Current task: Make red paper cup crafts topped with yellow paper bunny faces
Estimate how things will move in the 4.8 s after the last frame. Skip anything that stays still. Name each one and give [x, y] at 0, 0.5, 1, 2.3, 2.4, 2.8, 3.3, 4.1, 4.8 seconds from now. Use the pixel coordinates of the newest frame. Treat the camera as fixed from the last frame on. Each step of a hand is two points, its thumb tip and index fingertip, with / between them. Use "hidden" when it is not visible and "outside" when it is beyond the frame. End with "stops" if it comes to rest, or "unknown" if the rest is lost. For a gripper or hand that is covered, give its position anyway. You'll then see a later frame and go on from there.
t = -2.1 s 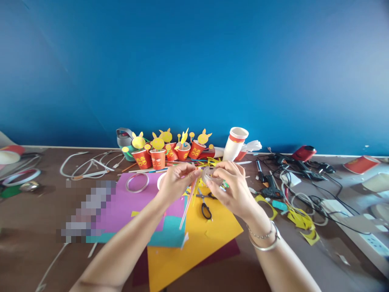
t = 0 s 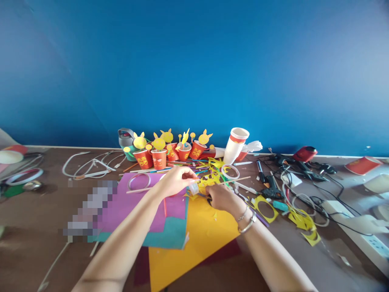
bundle of pink, yellow and orange straws: [159, 186] [158, 183] [159, 182] [180, 190] [180, 190] [184, 190] [193, 193] [198, 176] [199, 196]
black-handled scissors: [206, 198] [221, 190] [211, 189] [216, 179] [217, 181] [210, 193] [210, 197] stops
small clear tape roll: [194, 188] [192, 186] [191, 185] [198, 180] [195, 184] [187, 198] stops
left hand: [198, 181]/[197, 180] [196, 178]/[197, 178] [196, 180]/[200, 180] [200, 171]/[193, 167] [200, 175]/[193, 167] [202, 169]/[199, 168] [205, 175]/[201, 169] [207, 175]/[207, 172] [217, 188]/[214, 187]
right hand: [213, 200]/[208, 197] [229, 197]/[220, 187] [218, 193]/[206, 185] [219, 186]/[218, 179] [217, 185]/[217, 178] [211, 193]/[214, 188] [211, 174]/[210, 179] [206, 172]/[208, 176] [207, 173]/[211, 177]

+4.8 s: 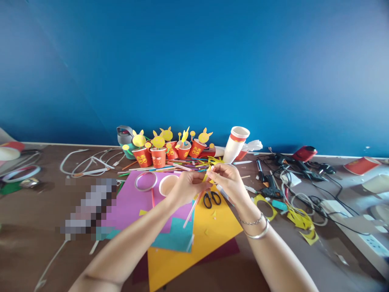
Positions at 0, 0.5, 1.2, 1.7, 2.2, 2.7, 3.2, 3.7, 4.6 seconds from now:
bundle of pink, yellow and orange straws: [198, 195] [201, 195] [200, 191] [214, 209] [213, 206] [210, 205] [219, 208] [211, 199] [208, 193]
left hand: [217, 187]/[213, 186] [215, 190]/[212, 192] [209, 182]/[208, 181] [204, 183]/[211, 183] [205, 176]/[194, 146] [211, 176]/[211, 175] [218, 191]/[216, 191] [202, 166]/[202, 171] [205, 171]/[205, 170]
right hand: [207, 172]/[211, 175] [209, 168]/[211, 174] [211, 166]/[214, 173] [211, 174]/[217, 181] [218, 167]/[219, 173] [215, 168]/[217, 176] [208, 178]/[211, 179] [213, 176]/[203, 173] [214, 169]/[208, 171]

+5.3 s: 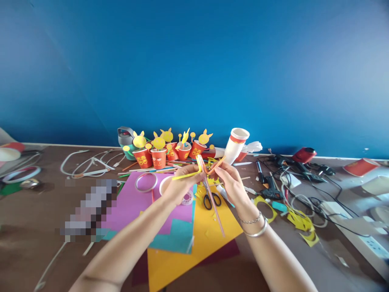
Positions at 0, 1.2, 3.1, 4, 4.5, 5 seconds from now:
bundle of pink, yellow and orange straws: [210, 191] [203, 205] [214, 202] [198, 188] [209, 192] [208, 191]
left hand: [208, 173]/[207, 173] [214, 201]/[209, 201] [207, 188]/[200, 191] [205, 168]/[207, 173] [207, 171]/[209, 173] [208, 175]/[208, 178]
right hand: [214, 167]/[211, 172] [212, 200]/[213, 203] [210, 178]/[209, 180] [209, 176]/[208, 178] [213, 171]/[208, 169] [210, 174]/[207, 178]

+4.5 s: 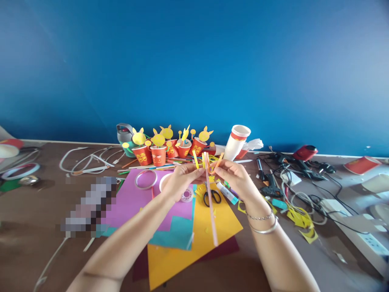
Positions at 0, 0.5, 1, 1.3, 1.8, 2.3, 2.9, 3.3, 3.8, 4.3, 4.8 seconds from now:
bundle of pink, yellow and orange straws: [209, 191] [208, 189] [209, 194] [207, 191] [211, 194] [230, 169] [214, 173] [203, 175] [200, 174] [196, 179] [198, 178]
red paper cup: [165, 183] [165, 183] [165, 183] [165, 183] [165, 183] [165, 183] [186, 190] [185, 189] stops
left hand: [207, 169]/[210, 171] [208, 173]/[208, 176] [209, 181]/[206, 185] [210, 181]/[205, 187] [209, 183]/[207, 186] [169, 207]/[170, 172] [193, 199]/[185, 176] [193, 199]/[184, 176] [192, 198]/[182, 176] stops
right hand: [213, 169]/[209, 167] [211, 172]/[207, 176] [208, 176]/[210, 186] [208, 178]/[207, 186] [207, 173]/[209, 183] [247, 155]/[243, 167] [217, 176]/[212, 181] [206, 179]/[198, 181] [204, 177]/[197, 181] [199, 181]/[196, 187] [201, 181]/[191, 180]

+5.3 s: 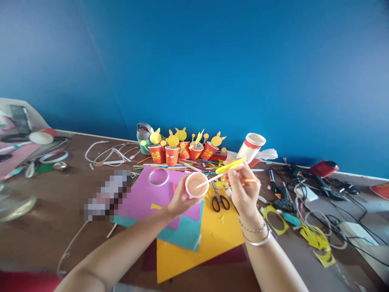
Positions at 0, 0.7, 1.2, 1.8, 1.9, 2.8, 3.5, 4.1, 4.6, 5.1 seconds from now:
bundle of pink, yellow and orange straws: [222, 173] [216, 169] [196, 153] [195, 156] [196, 156] [207, 164] [209, 157] [214, 165] [230, 165] [244, 163]
black-handled scissors: [219, 199] [219, 199] [217, 197] [226, 187] [228, 182] [219, 193] [222, 196] [225, 199] stops
red paper cup: [196, 186] [203, 181] [197, 182] [197, 182] [197, 182] [197, 182] [197, 182] [197, 182] [199, 180] [209, 168]
left hand: [202, 195]/[194, 174] [216, 176]/[214, 179] [202, 155]/[198, 157] [201, 156]/[198, 158] [201, 156]/[198, 158] [213, 170]/[208, 168] [207, 167]/[207, 168] [210, 172]/[214, 173] [201, 189]/[205, 165] [206, 180]/[208, 160]
right hand: [230, 170]/[226, 174] [224, 162]/[221, 165] [221, 202]/[217, 191] [233, 192]/[226, 187] [234, 189]/[224, 179] [216, 203]/[212, 194] [223, 193]/[225, 192] [222, 162]/[216, 165] [234, 158]/[232, 165] [251, 163]/[246, 164]

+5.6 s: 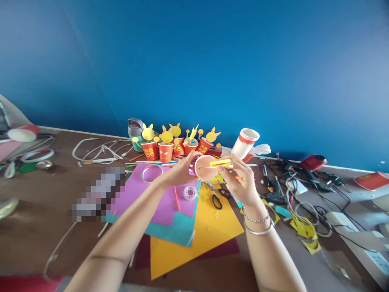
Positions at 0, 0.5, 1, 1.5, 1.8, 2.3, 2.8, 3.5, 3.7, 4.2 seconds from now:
bundle of pink, yellow and orange straws: [220, 165] [217, 166] [218, 166] [217, 166] [210, 169] [208, 158] [215, 163] [217, 167] [219, 170] hidden
red paper cup: [204, 167] [204, 168] [205, 169] [205, 170] [205, 169] [204, 163] [208, 168] [208, 172] [209, 174] [212, 179]
left hand: [205, 180]/[205, 159] [203, 182]/[205, 161] [203, 183]/[204, 162] [203, 184]/[205, 163] [206, 183]/[207, 162] [210, 173]/[203, 157] [212, 181]/[209, 162] [216, 187]/[212, 165] [215, 188]/[213, 167] [215, 193]/[217, 169]
right hand: [220, 168]/[212, 165] [217, 171]/[209, 168] [218, 171]/[210, 168] [217, 171]/[210, 170] [209, 172]/[203, 167] [213, 165]/[211, 160] [213, 163]/[216, 158] [215, 165]/[213, 166] [216, 170]/[212, 171] [223, 176]/[220, 183]

